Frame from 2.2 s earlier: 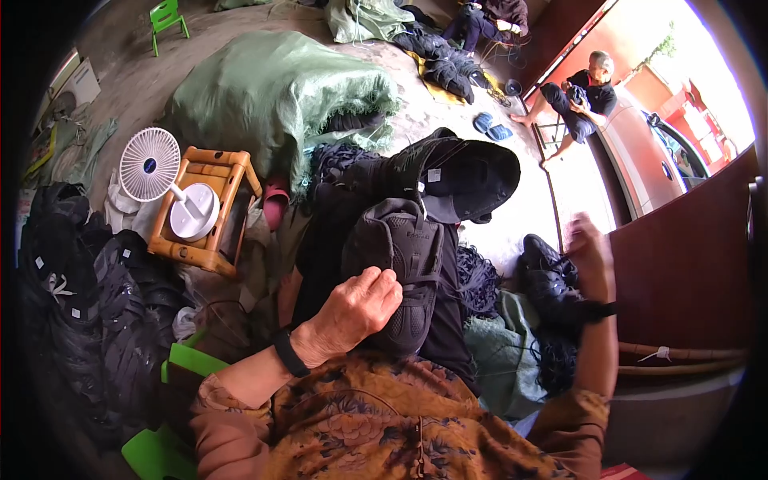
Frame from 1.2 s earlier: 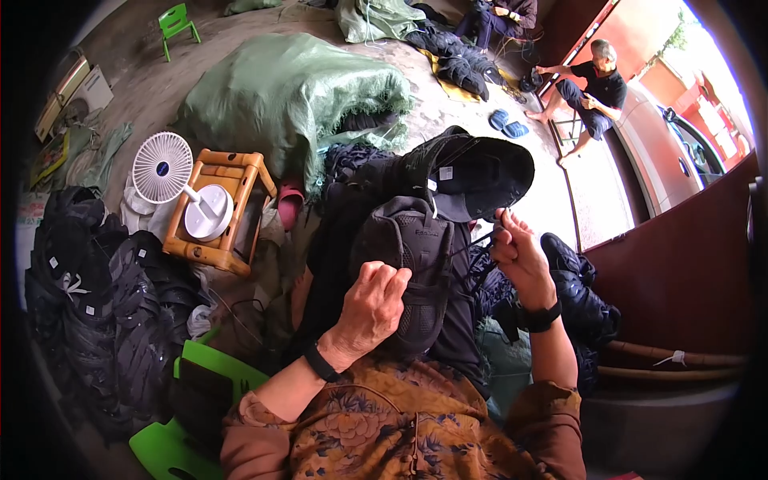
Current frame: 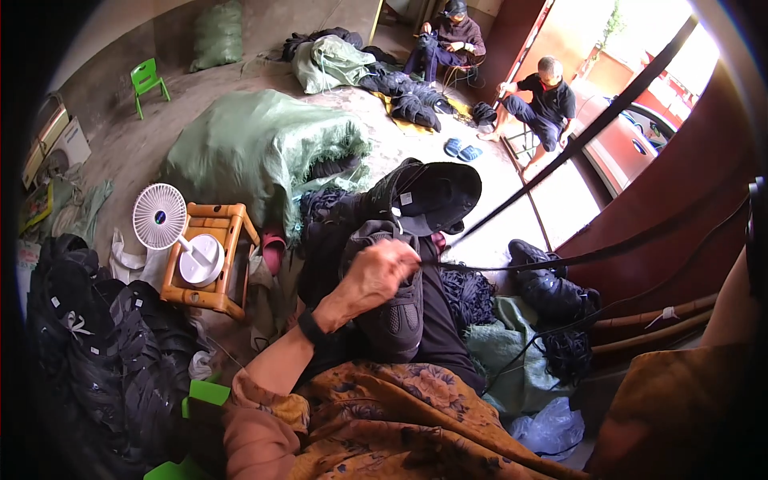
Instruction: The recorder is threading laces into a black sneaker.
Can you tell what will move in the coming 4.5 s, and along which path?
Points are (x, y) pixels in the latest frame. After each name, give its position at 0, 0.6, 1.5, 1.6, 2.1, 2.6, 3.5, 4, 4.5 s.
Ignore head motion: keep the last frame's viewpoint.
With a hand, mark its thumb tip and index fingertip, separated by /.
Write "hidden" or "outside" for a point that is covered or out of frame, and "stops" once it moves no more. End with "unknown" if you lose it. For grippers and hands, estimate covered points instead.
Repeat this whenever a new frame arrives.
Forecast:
black sneaker upper: (391, 300) (388, 279) (388, 279) (388, 279) (388, 279) (388, 279) (392, 278) stops
black shoelace: (492, 266) (350, 281) (399, 292) (397, 291) (396, 291) (393, 289) (421, 295) (410, 300) (482, 285)
left hand: (407, 267)/(408, 261) (99, 237)/(104, 228) (353, 281)/(353, 275) (356, 284)/(354, 279) (363, 288)/(360, 284) (365, 286)/(362, 281) (371, 288)/(372, 285) (379, 302)/(379, 288) (389, 297)/(388, 290)
right hand: (708, 100)/(702, 88) (526, 245)/(520, 246) (427, 283)/(431, 285) (425, 284)/(432, 286) (426, 285)/(433, 284) (415, 282)/(422, 281) (420, 284)/(416, 270) (404, 290)/(414, 283) (633, 231)/(630, 232)

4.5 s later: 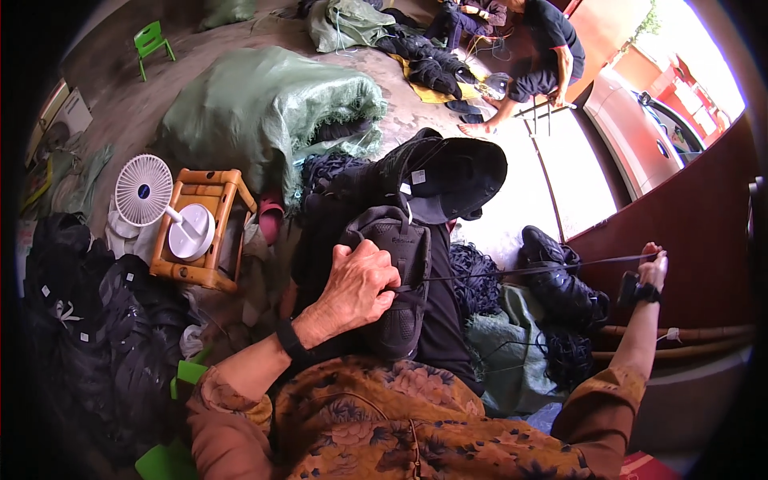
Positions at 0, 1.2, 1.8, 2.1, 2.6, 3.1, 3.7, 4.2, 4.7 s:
black sneaker upper: (398, 276) (394, 278) (393, 281) (382, 275) (377, 276) (378, 283) (395, 277) (389, 281) (384, 276)
black shoelace: (492, 274) (459, 240) (413, 299) (389, 286) (382, 285) (386, 275) (493, 248) (483, 258) (483, 260)
left hand: (389, 296)/(389, 288) (389, 298)/(395, 279) (370, 284)/(368, 279) (369, 285)/(362, 277) (361, 289)/(350, 278) (383, 249)/(380, 255) (381, 280)/(388, 270) (364, 269)/(384, 263) (420, 251)/(428, 214)
right hand: (656, 244)/(653, 245) (542, 208)/(536, 208) (422, 267)/(417, 265) (398, 276)/(392, 275) (396, 276)/(388, 272) (398, 275)/(389, 270) (672, 196)/(664, 188) (732, 188)/(729, 174) (747, 179)/(744, 173)

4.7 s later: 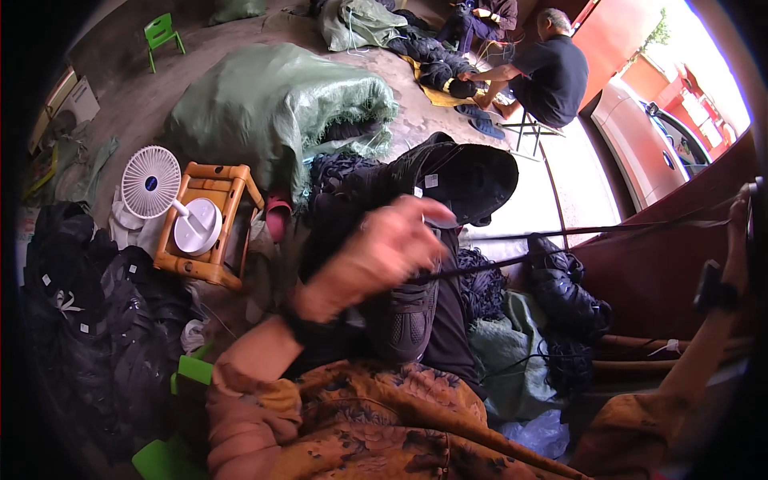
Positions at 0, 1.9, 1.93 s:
black shoelace: (492, 266) (409, 287) (409, 287)
left hand: (436, 256)/(444, 219) (357, 273)/(357, 267) (359, 272)/(359, 267)
right hand: (751, 195)/(748, 188) (433, 279)/(439, 278) (435, 278)/(439, 279)

